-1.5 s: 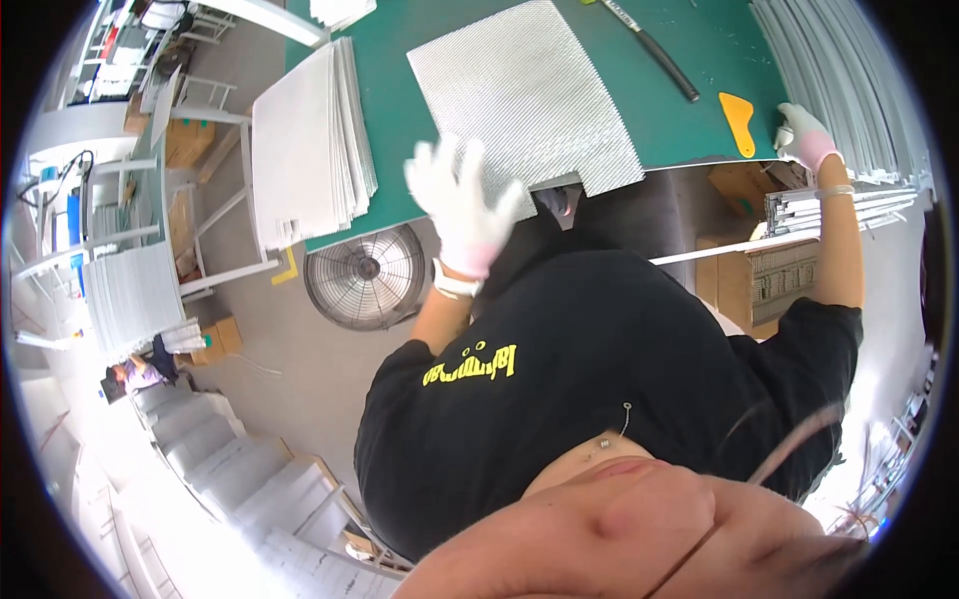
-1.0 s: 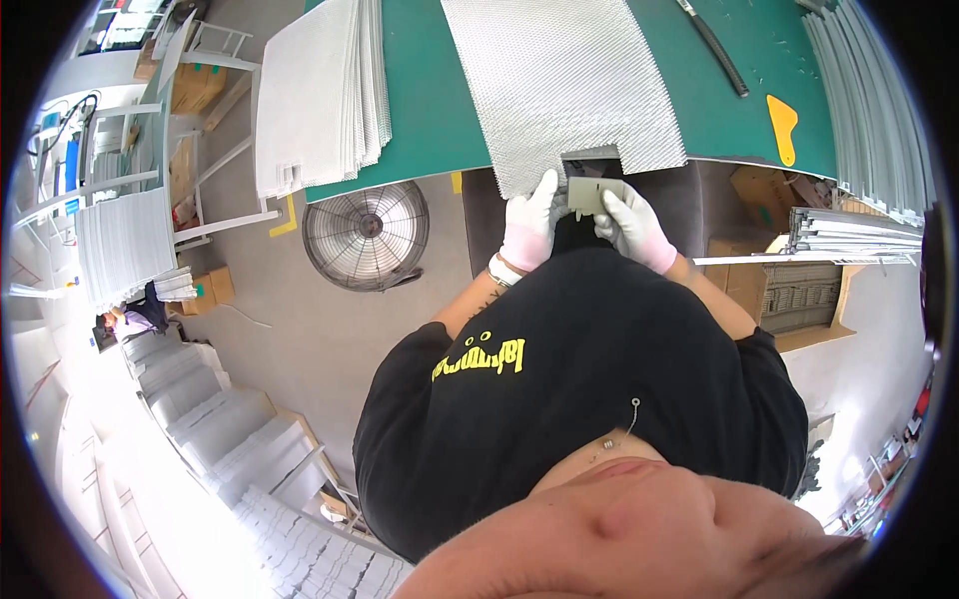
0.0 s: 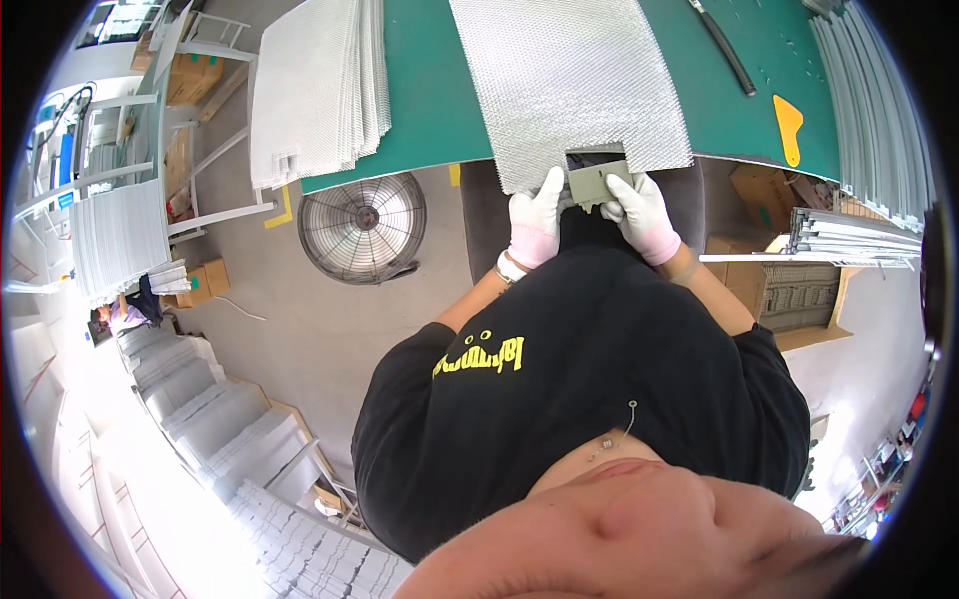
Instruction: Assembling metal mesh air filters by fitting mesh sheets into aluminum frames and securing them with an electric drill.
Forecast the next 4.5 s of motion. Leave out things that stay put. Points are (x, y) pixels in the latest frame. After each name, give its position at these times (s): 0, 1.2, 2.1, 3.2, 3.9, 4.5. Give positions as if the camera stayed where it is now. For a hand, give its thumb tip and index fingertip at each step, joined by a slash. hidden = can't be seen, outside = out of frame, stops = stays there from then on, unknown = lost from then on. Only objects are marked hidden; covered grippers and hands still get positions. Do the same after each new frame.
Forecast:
metal mesh sheet: (571, 72) (589, 72) (604, 102) (646, 40) stops
gray plastic latch: (598, 183) (614, 169) (648, 198) (595, 99) stops
aluminum frame strip: (794, 258) (794, 258) (794, 258) (727, 188) (587, 236) (695, 209)
left hand: (555, 171)/(568, 171) (598, 191)/(606, 161) (639, 172)/(655, 129) (591, 173)/(609, 152) (411, 159)/(441, 158) (573, 222)/(545, 172)
right hand: (609, 175)/(600, 173) (596, 179)/(575, 186) (653, 177)/(645, 171) (649, 239)/(643, 215) (862, 293)/(859, 286) (705, 31)/(688, 35)

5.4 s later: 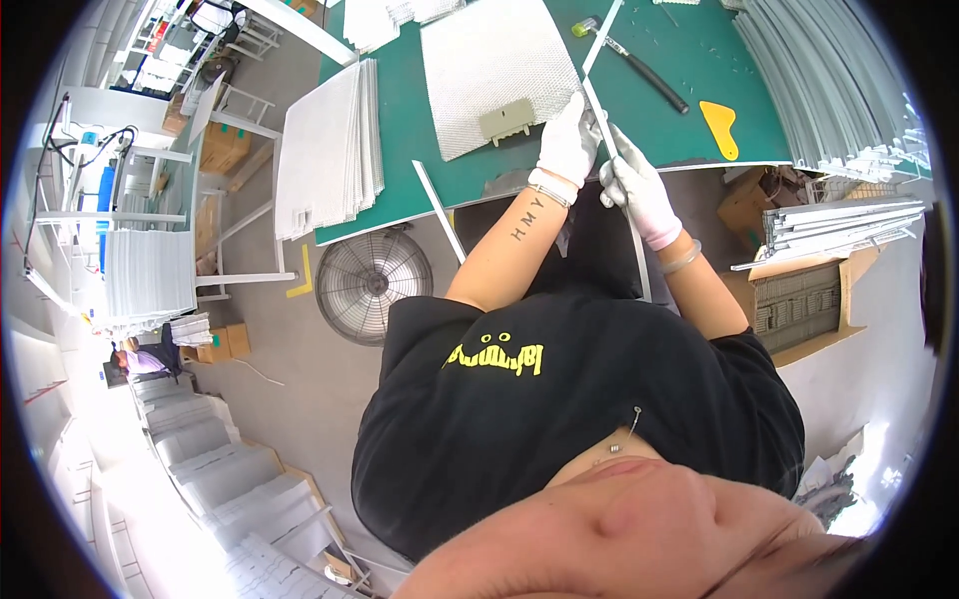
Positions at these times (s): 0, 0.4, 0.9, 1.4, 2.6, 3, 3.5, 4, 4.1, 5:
metal mesh sheet: (499, 67) (499, 67) (499, 67) (477, 58) outside outside (350, 1) (414, 37) (385, 40) (494, 179)
gray plastic latch: (506, 120) (506, 120) (506, 120) (517, 113) (400, 14) (474, 84) (408, 75) (461, 109) (430, 101) (493, 127)
aluminum frame strip: (635, 240) (632, 250) (657, 228) (650, 214) (478, 152) (502, 145) (476, 133) (499, 138) (486, 136) (521, 145)
left hand: (572, 94)/(587, 90) (572, 88)/(587, 90) (566, 148)/(579, 132) (453, 138)/(452, 111) (357, 64)/(341, 84) (431, 112)/(421, 101) (362, 70)/(347, 102) (406, 123)/(394, 102) (360, 119)/(349, 96) (451, 198)/(472, 181)
right hand: (615, 157)/(607, 128) (610, 174)/(611, 142) (586, 96)/(583, 96) (606, 97)/(602, 95) outside/(605, 10) (583, 73)/(574, 56) outside/(625, 14) (604, 65)/(601, 39) (620, 16)/(615, 4) (713, 319)/(704, 262)

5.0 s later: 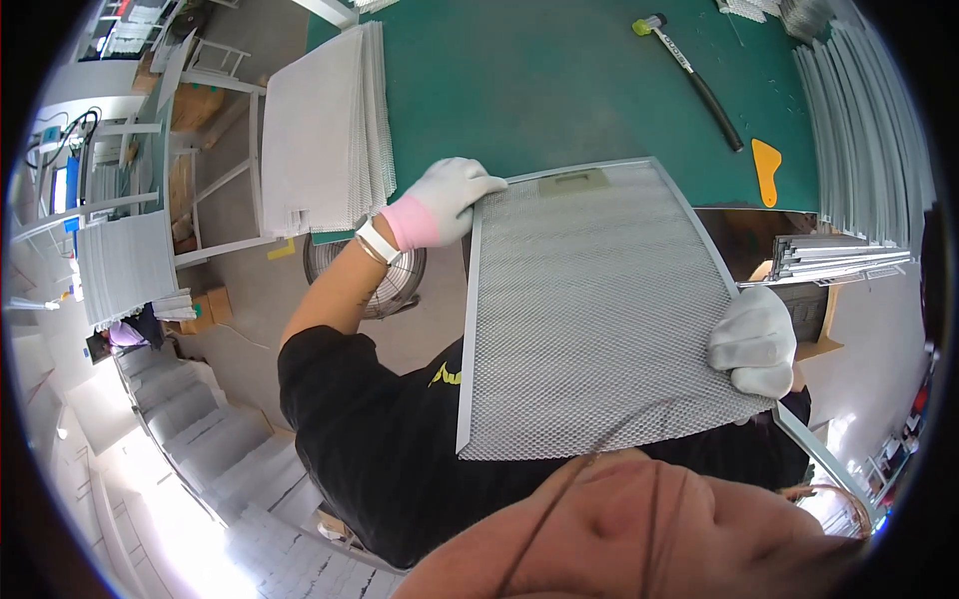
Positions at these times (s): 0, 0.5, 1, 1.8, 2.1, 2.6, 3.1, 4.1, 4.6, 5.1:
metal mesh sheet: (602, 307) (597, 314) (596, 202) (595, 240) (574, 121) (557, 110) (536, 107) (528, 111) (525, 118) (516, 125)
gray plastic latch: (572, 183) hidden hidden (573, 161) (560, 180) (559, 199) (541, 199) (535, 202) (531, 206) (521, 211)
aluminum frame strip: (572, 169) (470, 319) (582, 190) (570, 158) (565, 184) (560, 207) (543, 207) (536, 213) (533, 214) (523, 219)
left hand: (476, 205)/(500, 186) (614, 192)/(632, 167) (399, 276)/(414, 233) (478, 315)/(477, 299) (409, 138)/(406, 121) (414, 85)/(389, 51) (414, 40)/(287, 27) (355, 60)/(326, 36) (359, 59)/(337, 33) (356, 69)/(335, 39)
right hand: (737, 417)/(744, 371) (743, 423)/(740, 373) (805, 187)/(779, 171) (772, 268)/(804, 206) unknown

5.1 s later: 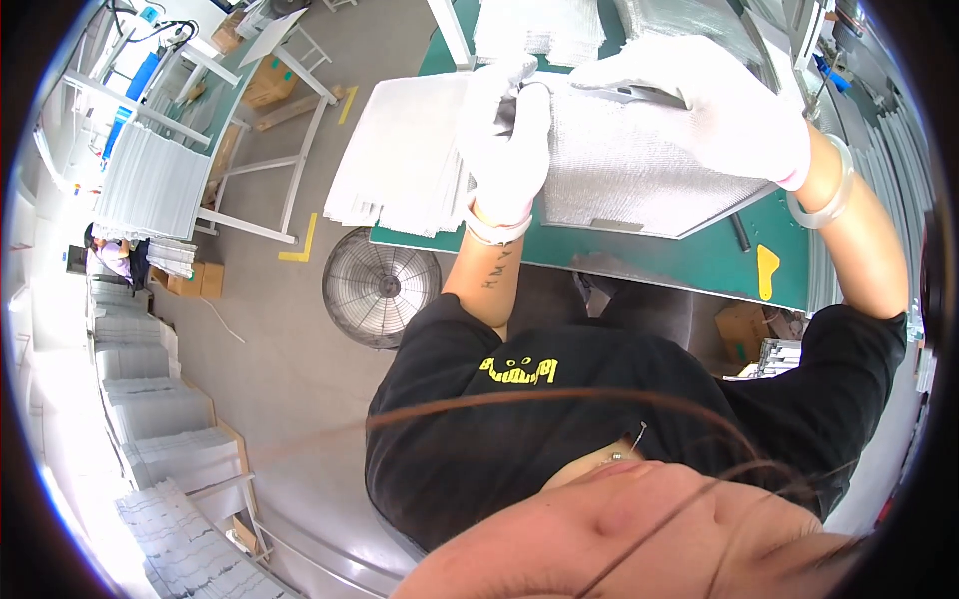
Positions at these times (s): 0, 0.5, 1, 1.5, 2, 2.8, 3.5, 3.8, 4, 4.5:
metal mesh sheet: (629, 165) (626, 170) (605, 168) (615, 170) (619, 176) (619, 186) (618, 177) (625, 118) (664, 186) (610, 131)
gray plastic latch: (616, 225) (616, 223) (611, 222) (612, 222) (617, 219) (620, 217) (617, 212) (597, 189) (577, 158) (537, 104)
aluminum frame strip: (616, 231) (614, 229) (609, 228) (611, 228) (615, 224) (619, 221) (616, 216) (596, 197) (508, 101) (525, 98)
black-handled mallet: (739, 228) (739, 228) (739, 228) (739, 228) (739, 228) (739, 228) (739, 228) (739, 228) (730, 208) (872, 236)
left hand: (526, 90)/(523, 62) (537, 103)/(531, 76) (549, 114)/(541, 85) (542, 111)/(534, 85) (548, 121)/(544, 97) (551, 121)/(549, 100) (568, 130)/(559, 99) (518, 47)/(500, 16) (727, 160)/(759, 142) (731, 194)/(736, 149)
right hand: (638, 111)/(595, 77) (639, 135)/(610, 90) (661, 133)/(624, 93) (647, 122)/(616, 83) (635, 134)/(622, 98) (610, 126)/(588, 99) (639, 127)/(611, 91) (788, 165)/(785, 148) (722, 213)/(728, 190) (853, 291)/(874, 247)

